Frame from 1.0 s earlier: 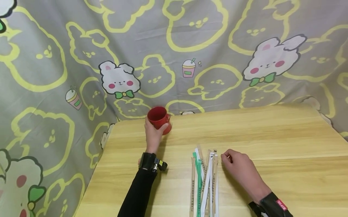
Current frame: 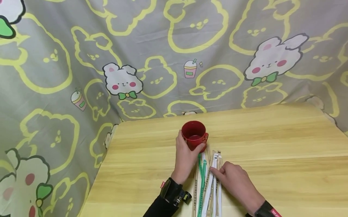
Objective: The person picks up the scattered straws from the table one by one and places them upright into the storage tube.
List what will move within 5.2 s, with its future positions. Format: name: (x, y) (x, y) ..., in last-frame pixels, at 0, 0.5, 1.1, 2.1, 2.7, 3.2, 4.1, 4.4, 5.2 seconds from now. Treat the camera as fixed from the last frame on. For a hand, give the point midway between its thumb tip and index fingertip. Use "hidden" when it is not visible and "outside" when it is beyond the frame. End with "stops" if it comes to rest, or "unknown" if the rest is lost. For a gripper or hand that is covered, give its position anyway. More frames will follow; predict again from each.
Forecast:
white wrapped straw: (209, 185) (216, 183) (222, 173) (215, 125) (206, 127) stops
green wrapped straw: (202, 189) (202, 189) (202, 189) (201, 188) (199, 188) (193, 185) (186, 156) (178, 141) (183, 134)
left hand: (196, 136) (196, 159) (205, 170) (206, 175) (206, 176) (203, 171) (198, 151) (190, 140) (191, 134)
right hand: (220, 174) (222, 174) (224, 153) (228, 118) (214, 130) (214, 132) (215, 152) (215, 155) (216, 163)

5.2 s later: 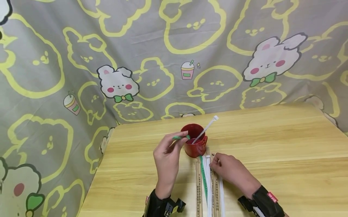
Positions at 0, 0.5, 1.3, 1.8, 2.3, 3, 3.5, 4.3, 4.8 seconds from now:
green wrapped straw: (181, 138) (187, 140) (191, 140) stops
brown paper-wrapped straw: hidden hidden (219, 187) (220, 184) (219, 176) (214, 151) (216, 133) (206, 135) (203, 137)
left hand: (189, 138) (191, 138) (195, 163) (202, 173) (203, 174) (200, 171) (199, 173) (200, 170) (200, 171)
right hand: (216, 167) (217, 165) (221, 162) (221, 155) (218, 147) (231, 129) (239, 121) (220, 130) (214, 135)

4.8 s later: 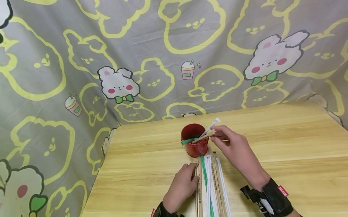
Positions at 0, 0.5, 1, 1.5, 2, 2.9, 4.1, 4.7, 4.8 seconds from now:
brown paper-wrapped straw: (197, 190) (194, 190) (188, 179) (173, 144) (171, 138) (183, 140) (194, 144) stops
brown paper-wrapped straw: (217, 187) (217, 187) (217, 187) (217, 187) (217, 187) (217, 187) (224, 189) (222, 182) (222, 181)
left hand: (202, 171) (199, 169) (186, 151) (162, 133) (157, 136) (182, 139) (183, 144) (190, 150) (190, 150)
right hand: (215, 135) (218, 138) (220, 139) (218, 142) (218, 142) (216, 151) (217, 158) (217, 154) (216, 153)

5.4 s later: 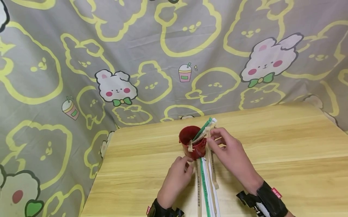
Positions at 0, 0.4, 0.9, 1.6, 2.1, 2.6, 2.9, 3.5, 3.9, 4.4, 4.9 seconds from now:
brown paper-wrapped straw: (212, 159) (212, 144) (220, 135) (206, 138) (204, 141) stops
brown paper-wrapped straw: (199, 190) (199, 190) (199, 191) (202, 190) (201, 189) (200, 188) (198, 184) (185, 166) (174, 153) (166, 142) (176, 142)
left hand: (198, 165) (203, 172) (208, 176) (208, 177) (205, 176) (205, 177) (205, 172) (194, 167) (181, 150) (172, 144) (181, 144)
right hand: (212, 137) (222, 132) (238, 126) (214, 138) (208, 142) (210, 144) (210, 146) (211, 144) (211, 147) (211, 150) (211, 152)

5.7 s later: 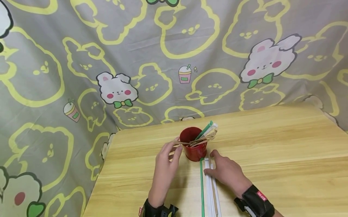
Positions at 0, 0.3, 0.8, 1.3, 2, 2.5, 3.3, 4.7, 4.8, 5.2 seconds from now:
brown paper-wrapped straw: (214, 190) (214, 188) (216, 183) (216, 178) (215, 173) (217, 170) (220, 134) (202, 137) stops
left hand: (185, 144) (187, 150) (198, 164) (201, 167) (202, 169) (203, 171) (205, 174) (204, 176) (205, 177) (201, 181)
right hand: (212, 165) (213, 166) (216, 161) (216, 155) (214, 149) (216, 147) (231, 128) (211, 142) (211, 143) (212, 145)

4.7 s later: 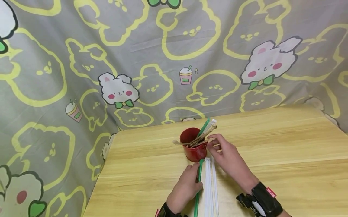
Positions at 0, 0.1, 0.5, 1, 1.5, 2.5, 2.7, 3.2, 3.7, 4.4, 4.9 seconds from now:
green wrapped straw: (198, 188) (198, 188) (196, 188) (194, 185) (189, 166) (175, 143) (177, 143) (182, 146) (184, 147) stops
white wrapped straw: (215, 187) (215, 187) (215, 187) (215, 187) (215, 187) (215, 187) (215, 187) (215, 187) (216, 187) (208, 187) (210, 186)
left hand: (205, 176) (205, 177) (201, 182) (201, 174) (195, 156) (181, 146) (183, 146) (187, 147) (187, 150) (192, 159) (194, 161)
right hand: (212, 143) (212, 144) (212, 146) (213, 148) (212, 151) (212, 154) (212, 154) (212, 154) (212, 163) (211, 165) (215, 167)

